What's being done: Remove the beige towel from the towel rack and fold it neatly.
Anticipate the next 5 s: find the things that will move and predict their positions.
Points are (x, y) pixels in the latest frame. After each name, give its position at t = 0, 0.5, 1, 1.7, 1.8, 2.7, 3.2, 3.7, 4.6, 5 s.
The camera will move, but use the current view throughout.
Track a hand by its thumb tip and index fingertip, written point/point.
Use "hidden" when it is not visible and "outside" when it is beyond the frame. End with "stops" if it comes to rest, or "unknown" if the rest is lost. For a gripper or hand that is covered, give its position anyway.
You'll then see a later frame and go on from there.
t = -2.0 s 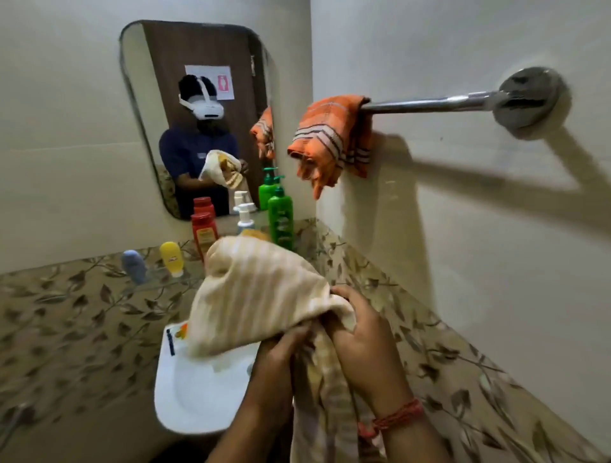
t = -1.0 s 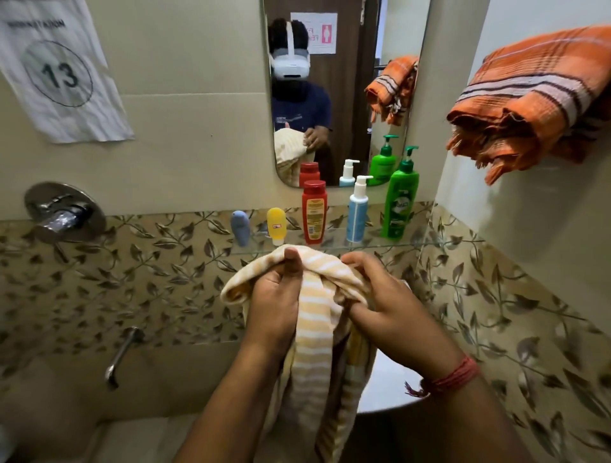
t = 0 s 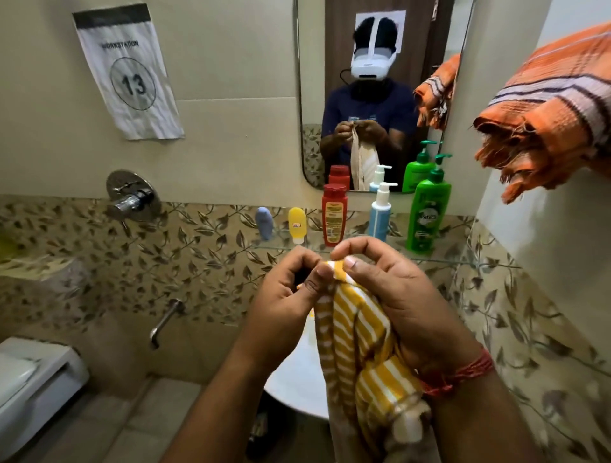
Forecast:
beige and yellow striped towel: (368, 368) (328, 354) (328, 345) (325, 358) (311, 368) (323, 334) (324, 329) (300, 350) (272, 352) (298, 356)
left hand: (331, 266)/(334, 280) (291, 271)/(299, 288) (291, 296)/(301, 298) (280, 249)/(291, 252) (309, 240)/(314, 250) (267, 257)/(268, 266) (241, 248)/(243, 257) (313, 251)/(320, 253) (290, 234)/(292, 250) (285, 254)/(281, 221)
right hand: (345, 258)/(333, 254) (367, 235)/(368, 239) (417, 174)/(397, 168) (313, 264)/(316, 218) (281, 283)/(285, 241) (350, 225)/(345, 237) (369, 223)/(369, 230) (301, 238)/(305, 237) (313, 261)/(303, 257) (332, 256)/(322, 259)

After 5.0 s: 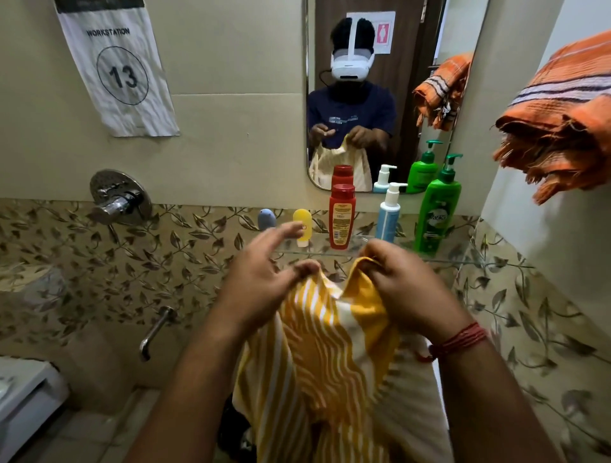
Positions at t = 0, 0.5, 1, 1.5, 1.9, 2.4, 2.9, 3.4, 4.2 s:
beige and yellow striped towel: (334, 372) (329, 359) (334, 380) (316, 390) (313, 391) (320, 405) (333, 384) (326, 392) (333, 389)
left hand: (315, 262)/(305, 225) (282, 239)/(285, 250) (340, 244)/(330, 249) (349, 276)/(342, 281) (335, 259)/(337, 267) (319, 227)/(330, 240) (299, 270)/(303, 280) (313, 264)/(321, 259) (305, 268)/(320, 268)
right hand: (361, 262)/(352, 265) (398, 281)/(392, 286) (357, 260)/(344, 233) (343, 261)/(333, 255) (325, 287)/(316, 258) (309, 303)/(308, 305) (340, 271)/(338, 277) (320, 267)/(316, 267) (318, 295)/(328, 293)

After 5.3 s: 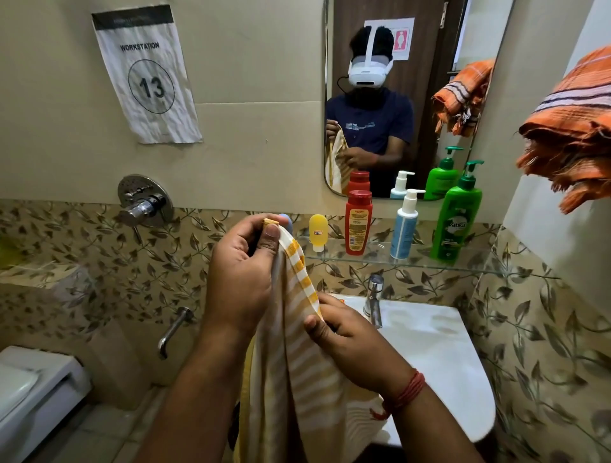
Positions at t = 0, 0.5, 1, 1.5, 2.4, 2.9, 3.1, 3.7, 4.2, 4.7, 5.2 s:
beige and yellow striped towel: (296, 368) (299, 373) (298, 364) (299, 367) (277, 380) (276, 387) (278, 387) (280, 379) (294, 372) (302, 374) (330, 404)
left hand: (269, 223)/(284, 219) (272, 231)/(285, 225) (235, 217)/(248, 215) (201, 212)/(216, 205) (254, 217)/(272, 212) (250, 220)/(266, 215) (256, 223)/(270, 217) (247, 216)/(259, 206) (211, 218)/(223, 212) (216, 222)/(227, 213) (348, 313)/(338, 294)
right hand: (307, 311)/(291, 323) (306, 301)/(312, 307) (329, 321)/(336, 339) (342, 355)/(363, 364) (298, 336)/(297, 340) (291, 326)/(293, 312) (293, 332)/(291, 312) (303, 357)/(304, 366) (346, 333)/(334, 344) (357, 338)/(356, 355) (331, 305)/(328, 308)

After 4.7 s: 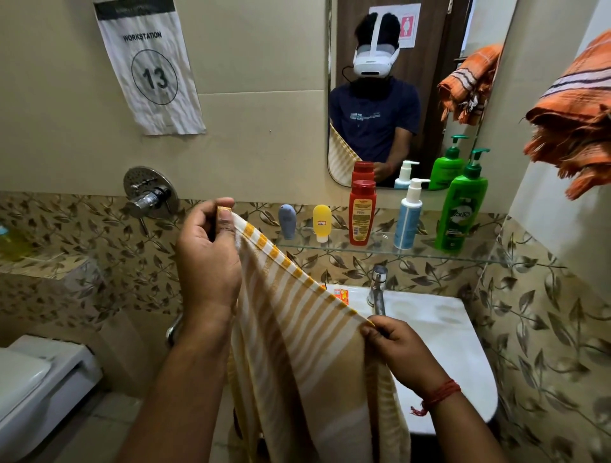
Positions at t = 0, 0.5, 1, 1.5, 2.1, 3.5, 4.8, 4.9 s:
beige and yellow striped towel: (305, 358) (332, 385) (342, 379) (315, 364) (293, 350) (330, 400) outside outside
left hand: (220, 209)/(231, 200) (350, 298)/(340, 280) (340, 284)/(336, 288) (305, 231)/(307, 239) (236, 200)/(234, 205) (271, 221)/(285, 227) (361, 319)/(359, 318) (355, 322)/(360, 321)
right hand: (360, 325)/(359, 342) (334, 292)/(331, 294) (349, 301)/(342, 310) (357, 342)/(348, 337) (373, 353)/(365, 361) (355, 316)/(370, 339) (363, 326)/(359, 345) (366, 333)/(356, 342)

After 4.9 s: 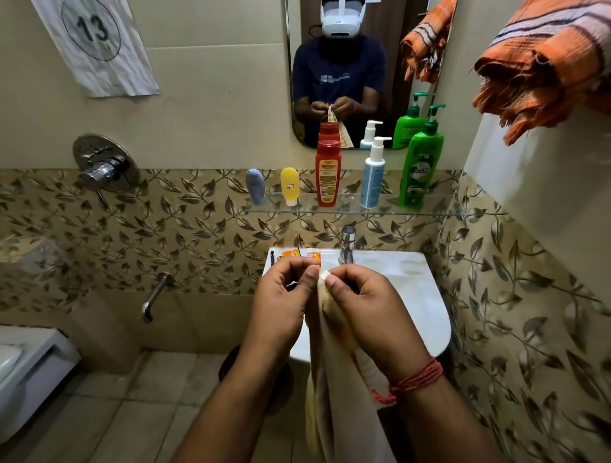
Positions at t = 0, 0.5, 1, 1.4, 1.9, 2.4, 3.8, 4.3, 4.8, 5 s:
beige and yellow striped towel: (339, 387) (323, 388) (313, 393) (273, 359) (261, 350) (253, 325) (249, 332) (287, 330) (310, 301) (313, 294)
left hand: (317, 267)/(322, 265) (317, 288)/(327, 268) (301, 289)/(313, 272) (188, 244)/(187, 225) (173, 252)/(169, 231) (185, 232)/(182, 211) (147, 254)/(144, 235) (173, 252)/(169, 231) (194, 221)/(197, 209) (194, 215)/(195, 200)
right hand: (327, 275)/(318, 283) (326, 279)/(332, 281) (303, 290)/(311, 285) (325, 365)/(350, 373) (359, 339)/(370, 344) (324, 335)/(321, 315) (337, 312)/(341, 302) (368, 278)/(376, 276) (401, 224)/(397, 213) (406, 209)/(402, 192)

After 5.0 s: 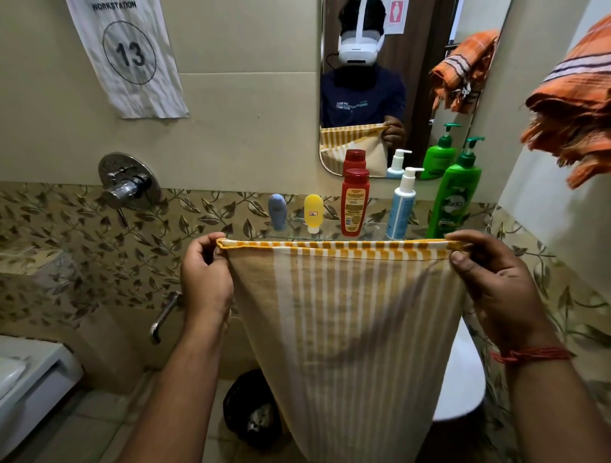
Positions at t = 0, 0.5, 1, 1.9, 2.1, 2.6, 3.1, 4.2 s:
beige and yellow striped towel: (346, 344) (350, 330) (335, 323) (321, 336) (321, 337) (326, 342) (344, 360) (331, 359)
left hand: (218, 245)/(220, 231) (234, 242)/(243, 235) (253, 218)/(259, 206) (227, 247)/(246, 229) (240, 245)/(255, 227) (260, 248)/(275, 234) (326, 254)/(338, 243) (316, 252)/(325, 242)
right hand: (455, 253)/(449, 234) (448, 249)/(443, 236) (397, 241)/(394, 219) (427, 280)/(423, 288) (407, 294)/(418, 288) (403, 294)/(392, 272) (336, 268)/(330, 261) (335, 281)/(349, 285)

